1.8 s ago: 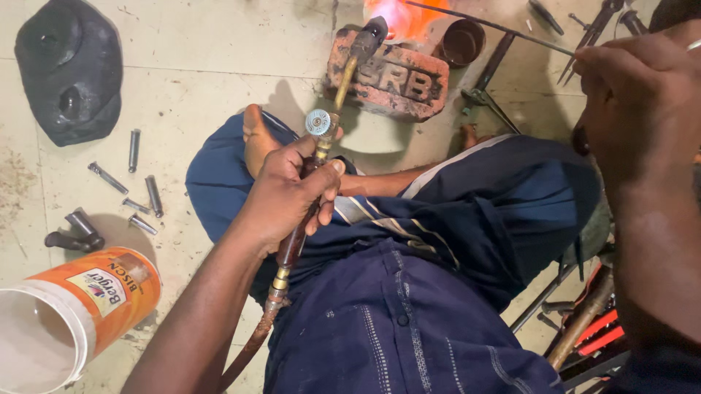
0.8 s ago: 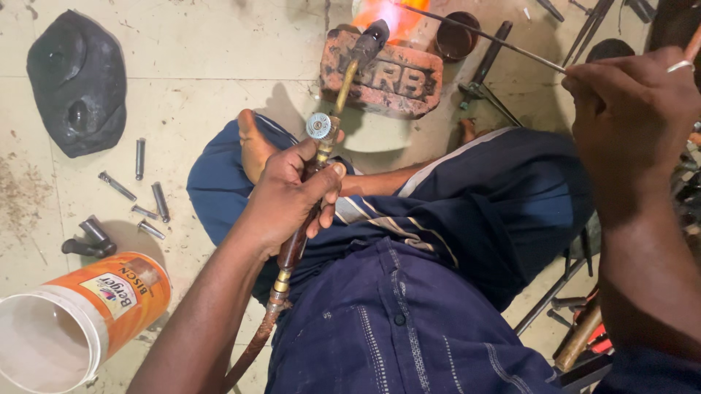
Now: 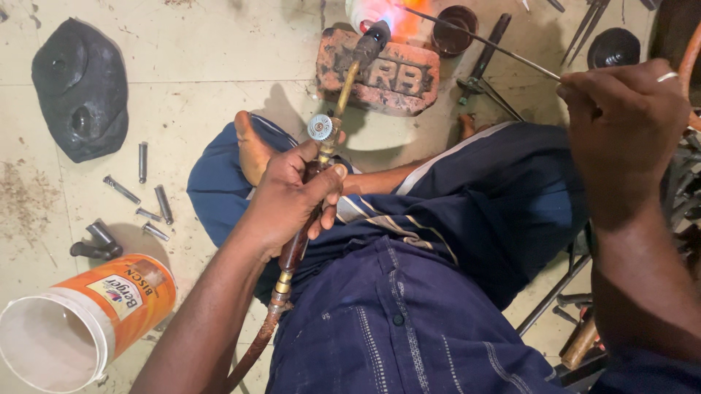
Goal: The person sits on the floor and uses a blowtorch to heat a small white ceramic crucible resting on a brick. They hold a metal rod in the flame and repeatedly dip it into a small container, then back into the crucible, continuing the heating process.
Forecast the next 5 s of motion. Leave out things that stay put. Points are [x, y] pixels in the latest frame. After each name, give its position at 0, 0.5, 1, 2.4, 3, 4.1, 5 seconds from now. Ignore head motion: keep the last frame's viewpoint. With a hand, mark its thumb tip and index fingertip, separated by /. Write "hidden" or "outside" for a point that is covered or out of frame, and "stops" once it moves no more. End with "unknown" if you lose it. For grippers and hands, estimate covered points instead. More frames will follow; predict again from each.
brass gas blowtorch: [324, 152] [323, 152] [322, 150] [320, 152] [312, 153] [314, 186] [297, 170]
long thin metal rod with ring end: [513, 55] [511, 58] [511, 61] [507, 53] [501, 62] [470, 186] [470, 186]
left hand: [343, 171]/[348, 141] [343, 169]/[348, 144] [343, 169]/[348, 141] [340, 172]/[345, 141] [330, 173]/[334, 142] [325, 219]/[332, 209] [315, 194]/[315, 156]
right hand: [582, 92]/[571, 90] [577, 89]/[567, 93] [578, 94]/[567, 93] [576, 87]/[564, 86] [580, 111]/[578, 105] [315, 203]/[292, 187] [530, 124]/[532, 120]

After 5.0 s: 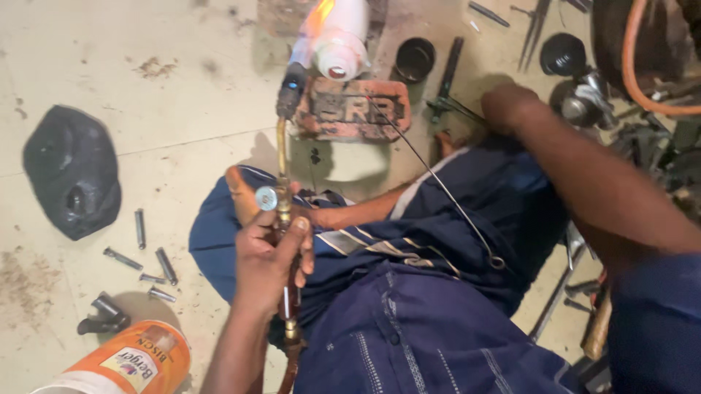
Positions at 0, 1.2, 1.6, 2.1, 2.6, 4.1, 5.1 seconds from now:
brass gas blowtorch: [285, 202] [260, 221] [263, 222] [268, 220] [266, 219] [269, 219] [260, 216]
steel tweezers: [466, 112] [363, 108] [357, 100] [356, 93] [348, 95] [348, 75] [336, 135]
left hand: [305, 220]/[299, 188] [285, 235]/[277, 204] [289, 235]/[280, 204] [292, 236]/[284, 204] [291, 235]/[282, 202] [292, 236]/[283, 204] [286, 236]/[275, 203]
right hand: [490, 117]/[492, 113] [367, 134]/[361, 135] [360, 125]/[355, 124] [356, 120]/[354, 112] [350, 119]/[347, 109] [348, 102]/[350, 86] [349, 163]/[349, 152]

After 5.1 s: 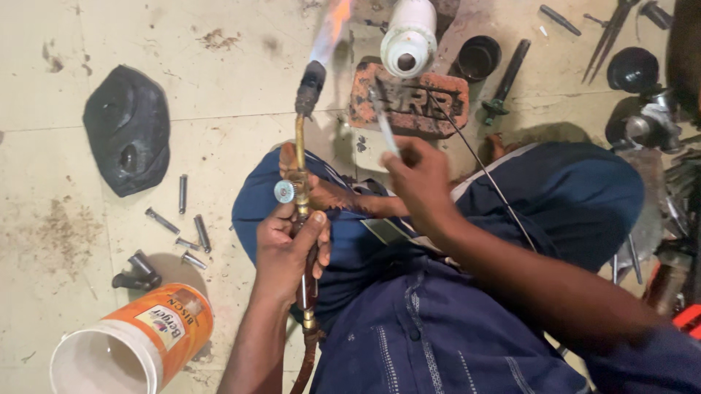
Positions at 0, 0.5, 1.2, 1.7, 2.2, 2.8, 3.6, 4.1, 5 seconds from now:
brass gas blowtorch: [301, 193] [313, 192] [312, 192] [331, 119] [341, 138] [359, 126] [356, 122] [360, 126] [354, 116]
long thin metal rod with ring end: [489, 176] [481, 189] [528, 55] [541, 41] stops
steel tweezers: [384, 125] [484, 243] [567, 87] [477, 80] [477, 64] [449, 74] [445, 70] [452, 59] [448, 63]
left hand: [324, 216]/[316, 183] [332, 215]/[327, 182] [332, 211]/[330, 182] [347, 132]/[347, 120] [357, 154]/[354, 134] [373, 140]/[375, 128] [370, 138]/[373, 125] [373, 142]/[373, 125] [369, 131]/[369, 129]
right hand: [392, 155]/[393, 144] [516, 264]/[517, 232] [574, 116]/[588, 105] [488, 103]/[487, 80] [492, 74]/[486, 68] [467, 81]/[465, 76] [466, 80]/[465, 76] [464, 69]/[461, 67] [463, 75]/[458, 73]

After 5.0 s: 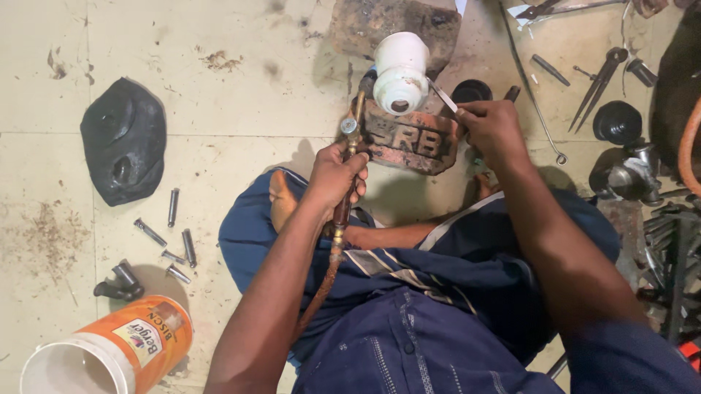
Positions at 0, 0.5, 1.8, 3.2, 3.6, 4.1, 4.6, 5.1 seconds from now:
brass gas blowtorch: [354, 141] [350, 131] [348, 135] [323, 205] stops
steel tweezers: [445, 98] [435, 100] [385, 165] [480, 121] [499, 122] [497, 114] [496, 122] [513, 113]
left hand: [367, 156]/[367, 155] [365, 146]/[366, 144] [361, 150]/[361, 147] [335, 222]/[332, 196] [335, 221]/[333, 196] [336, 221]/[334, 196] stops
right hand: [458, 111]/[453, 109] [448, 114]/[443, 111] [402, 182]/[400, 179] [508, 124]/[501, 122] [521, 127]/[512, 125] [517, 122]/[510, 123] [522, 128]/[518, 131] [535, 117]/[538, 114]

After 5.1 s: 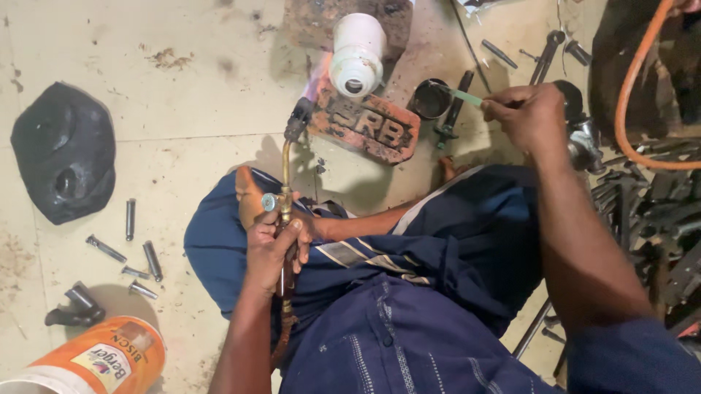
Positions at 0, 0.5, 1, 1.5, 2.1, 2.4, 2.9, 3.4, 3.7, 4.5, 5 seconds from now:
steel tweezers: [466, 97] [390, 61] [382, 63] [383, 64] [459, 106] [456, 98] [455, 103] [444, 102] [446, 101] [419, 60] [377, 60]
right hand: [486, 101]/[488, 98] [429, 69]/[423, 73] [419, 68]/[415, 73] [422, 68]/[420, 71] [476, 110]/[477, 105] [475, 101]/[474, 99] [468, 104]/[467, 103] [460, 110]/[458, 112] [464, 110]/[462, 111] [466, 78]/[457, 80] [421, 64]/[409, 60]

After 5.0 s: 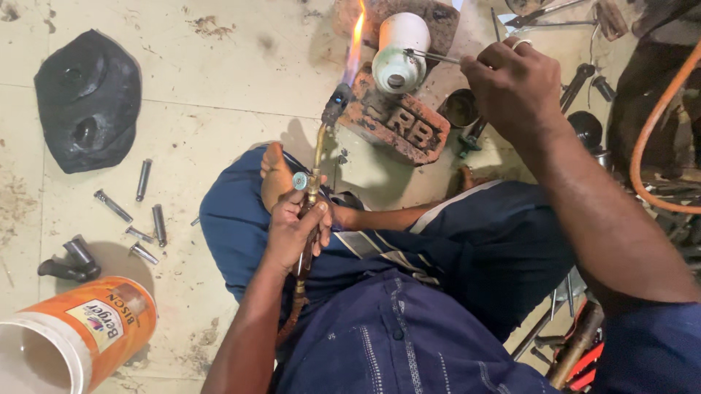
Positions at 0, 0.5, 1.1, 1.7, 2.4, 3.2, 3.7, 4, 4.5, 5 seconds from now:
steel tweezers: [436, 58] [448, 63] [491, 116] [487, 110] [479, 110] [484, 112] [484, 112] [502, 112] [491, 79] [454, 65]
right hand: [480, 68]/[468, 62] [482, 65]/[477, 68] [508, 123]/[509, 120] [507, 120]/[503, 119] [505, 117]/[497, 118] [498, 120]/[500, 115] [503, 119]/[502, 115] [519, 120]/[521, 111] [518, 97]/[519, 93] [486, 78]/[483, 79]

